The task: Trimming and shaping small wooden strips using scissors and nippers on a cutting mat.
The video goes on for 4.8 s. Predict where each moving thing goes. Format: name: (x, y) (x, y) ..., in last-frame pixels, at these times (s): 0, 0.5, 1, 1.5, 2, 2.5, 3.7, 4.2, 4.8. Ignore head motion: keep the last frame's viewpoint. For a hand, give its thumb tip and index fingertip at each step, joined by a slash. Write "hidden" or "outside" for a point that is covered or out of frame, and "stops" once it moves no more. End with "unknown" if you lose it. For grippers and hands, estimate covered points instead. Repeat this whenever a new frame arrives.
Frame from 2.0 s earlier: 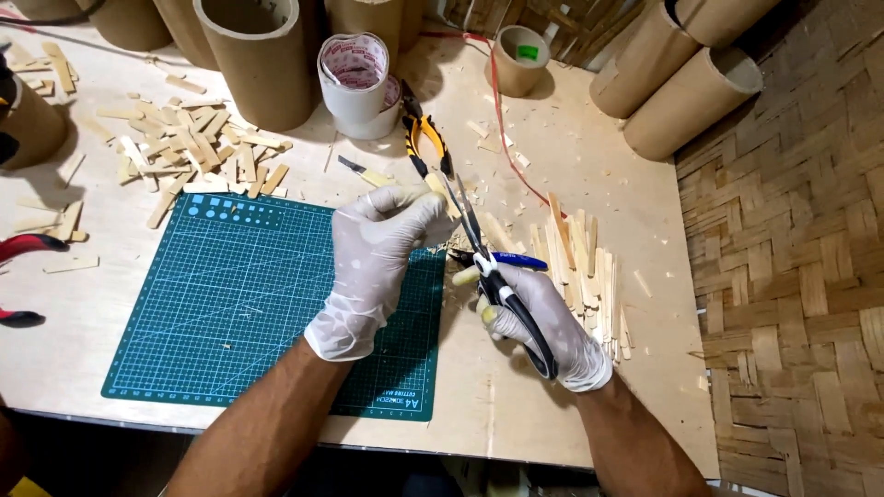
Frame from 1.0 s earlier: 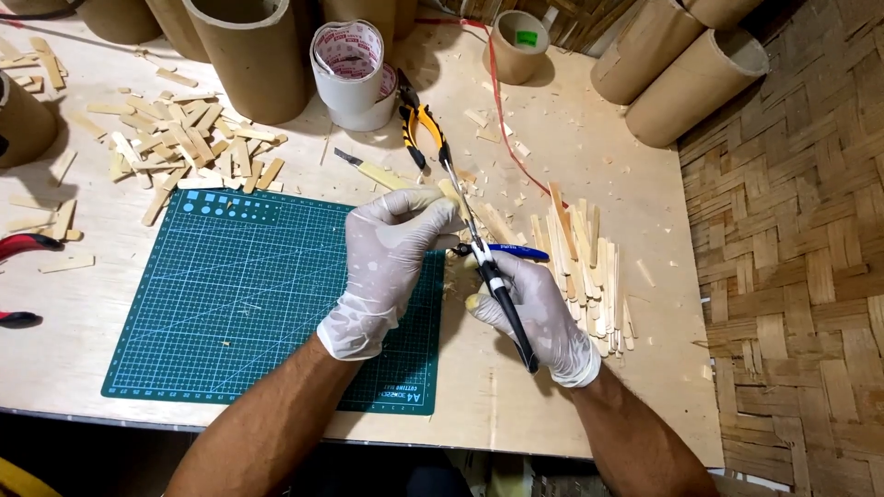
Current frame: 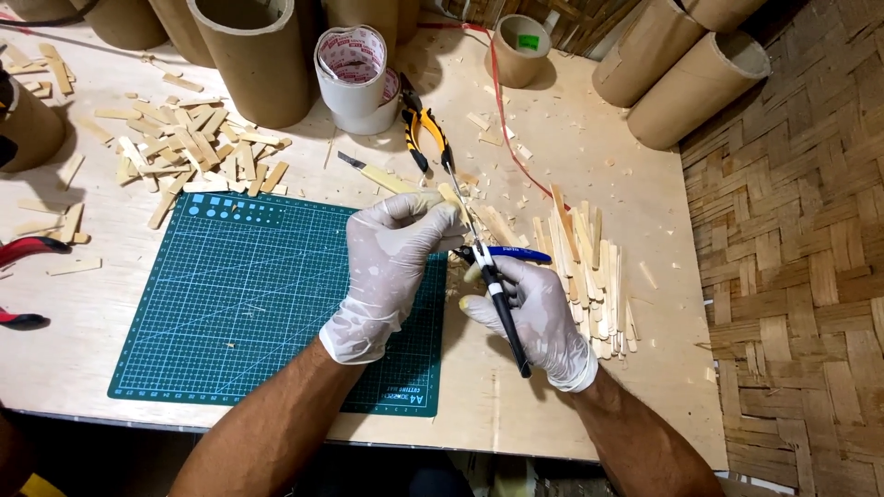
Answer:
short tapered wooden strip: (450, 197) (452, 194) (456, 204) (461, 199) (423, 173) (457, 201) stops
left hand: (461, 205)/(453, 206) (459, 202)/(457, 204) (460, 215)/(454, 212) (469, 211)/(462, 205) (437, 185)/(428, 180) (467, 210)/(448, 196) (469, 215)/(454, 196) (465, 214)/(442, 215) (465, 216)/(440, 219)
right hand: (461, 298)/(466, 272) (460, 299)/(468, 275) (463, 305)/(469, 292) (465, 296)/(471, 265) (475, 323)/(464, 280) (481, 318)/(465, 288) (465, 304)/(478, 299) (466, 305)/(476, 306) (465, 297)/(480, 300)

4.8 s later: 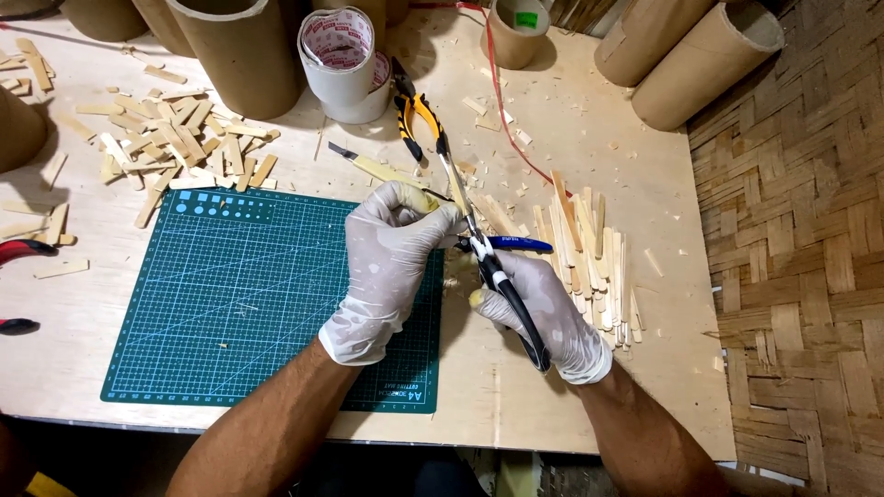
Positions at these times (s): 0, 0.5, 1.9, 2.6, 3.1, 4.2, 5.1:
black and white scissors: (483, 250) (484, 251) (527, 261) (621, 204) (575, 220) (572, 199) (572, 195)
short tapered wooden strip: (456, 188) (455, 190) (437, 164) (539, 252) (525, 246) hidden hidden
left hand: (461, 206)/(435, 211) (462, 205)/(430, 212) (443, 187)/(418, 191) (522, 268)/(514, 239) (522, 257)/(516, 247) (161, 212)/(151, 196) (44, 266)/(76, 260)
right hand: (462, 291)/(478, 294) (462, 294)/(464, 281) (517, 308)/(516, 307) (551, 235)/(573, 203) (509, 255)/(529, 226) (524, 232)/(539, 213) (524, 229)/(537, 204)

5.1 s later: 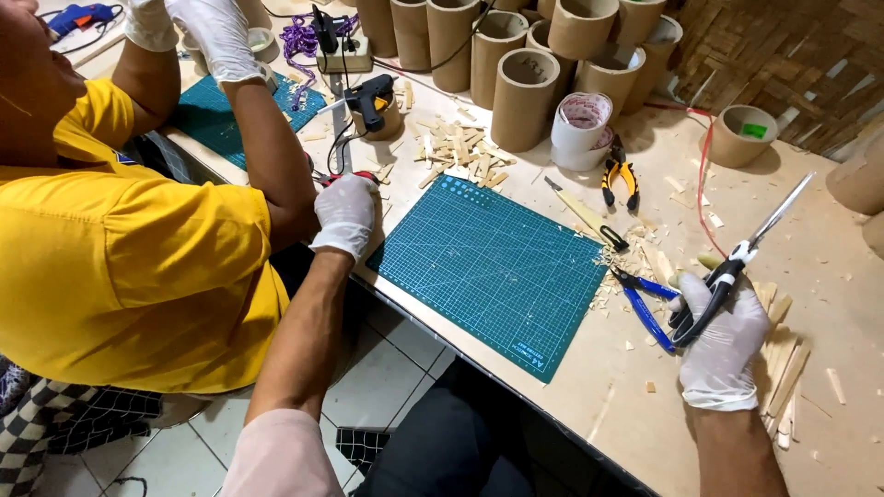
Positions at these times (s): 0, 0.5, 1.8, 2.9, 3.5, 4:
black and white scissors: (739, 258) (718, 265) (782, 267) (644, 280) stops
small pale wooden strip: hidden hidden (645, 288) (620, 215) (621, 219) (622, 225)
left hand: (364, 194)/(376, 198) (419, 188)/(423, 195) (651, 299)/(658, 277) (627, 221)/(618, 227) (628, 225)/(619, 233) (629, 233)/(620, 238)
right hand: (681, 272)/(701, 259) (668, 278)/(688, 267) (698, 276)/(728, 264) (613, 309)/(615, 286) (609, 313)/(614, 296) (605, 312)/(608, 299)

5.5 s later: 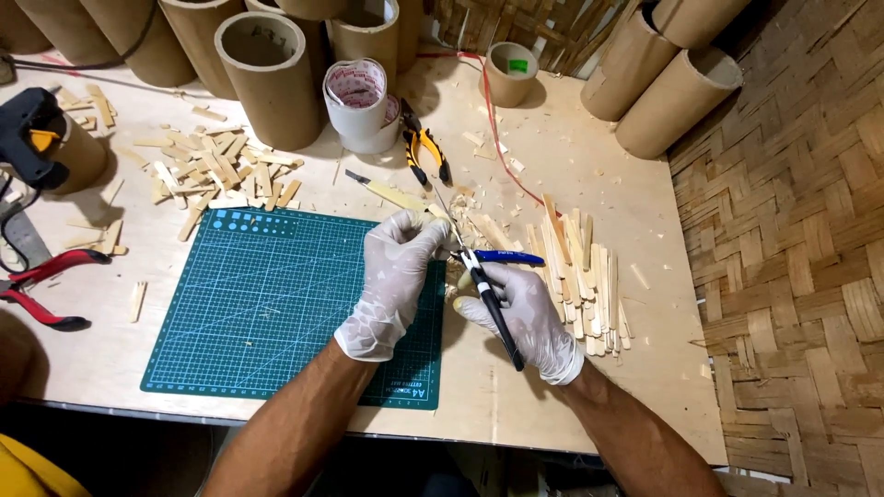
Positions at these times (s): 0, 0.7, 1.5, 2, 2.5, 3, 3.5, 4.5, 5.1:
small pale wooden strip: (439, 215) (398, 192) (431, 202) (436, 203) (441, 203) (436, 209) (441, 212) (445, 217) (446, 219)
left hand: (451, 224)/(446, 229) (413, 195)/(410, 202) (439, 210)/(434, 209) (443, 210)/(435, 203) (446, 207)/(448, 195) (432, 215)/(444, 196) (440, 222)/(445, 209) (441, 223)/(449, 215) (441, 226)/(448, 216)
right hand: (447, 296)/(452, 278) (463, 309)/(462, 282) (461, 297)/(463, 294) (457, 301)/(461, 296) (459, 305)/(461, 295) (453, 315)/(458, 310) (453, 318)/(459, 307) (451, 318)/(458, 301) (454, 306)/(457, 284)

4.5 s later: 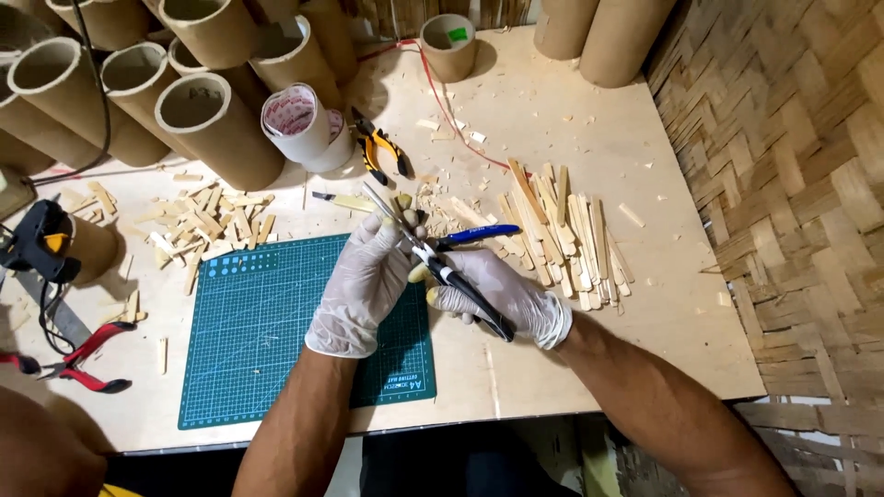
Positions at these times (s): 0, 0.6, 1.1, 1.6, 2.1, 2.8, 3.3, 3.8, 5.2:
black and white scissors: (428, 257) (431, 254) (432, 253) (431, 256) (428, 256) (474, 213) (499, 213) (494, 217) (481, 202)
small pale wooden strip: (399, 211) (403, 212) (404, 212) (400, 214) (395, 214) (338, 197) (447, 234) (457, 230) (467, 231)
left hand: (395, 218)/(403, 207) (399, 220)/(405, 209) (403, 220)/(408, 209) (400, 217)/(406, 214) (400, 219)/(402, 215) (347, 203)/(348, 195) (438, 235)/(439, 228) (453, 241)/(448, 230) (461, 251)/(464, 238)
right hand: (416, 307)/(423, 289) (421, 294)/(424, 272) (419, 293)/(425, 276) (415, 286)/(418, 277) (413, 290)/(417, 281) (446, 276)/(450, 250) (448, 240)/(470, 206) (453, 241)/(474, 204) (459, 238)/(471, 202)

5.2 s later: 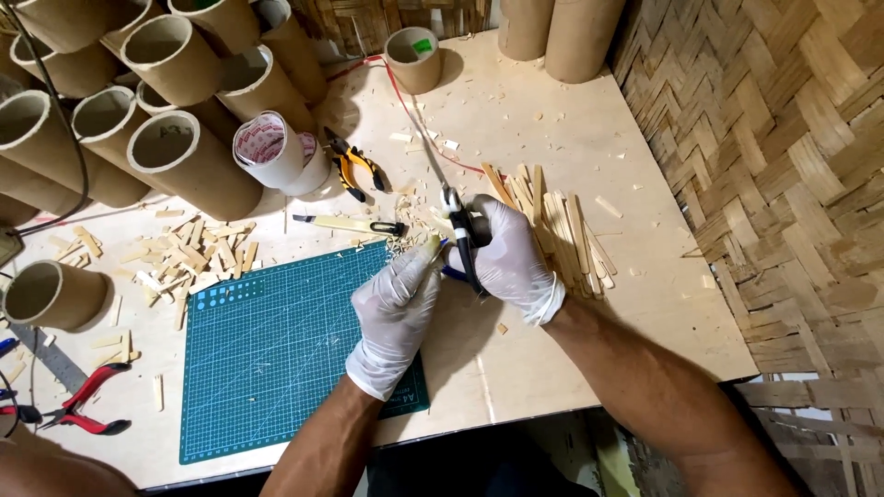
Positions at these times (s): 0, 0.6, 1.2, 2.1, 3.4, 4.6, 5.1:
black and white scissors: (454, 210) (466, 209) (472, 207) (459, 205) (457, 196) (446, 217) (437, 220)
small pale wooden strip: (442, 240) (415, 239) (435, 245) (429, 250) (429, 246) (416, 247) (426, 245)
left hand: (438, 261)/(438, 248) (412, 249)/(404, 232) (446, 263)/(431, 243) (437, 255)/(421, 230) (448, 246)/(430, 238) (426, 244)/(403, 230) (434, 246)/(423, 235)
right hand: (436, 247)/(445, 211) (427, 245)/(444, 198) (435, 245)/(455, 203) (423, 257)/(437, 217) (435, 243)/(452, 210) (426, 239)/(440, 176) (430, 226)/(437, 193)

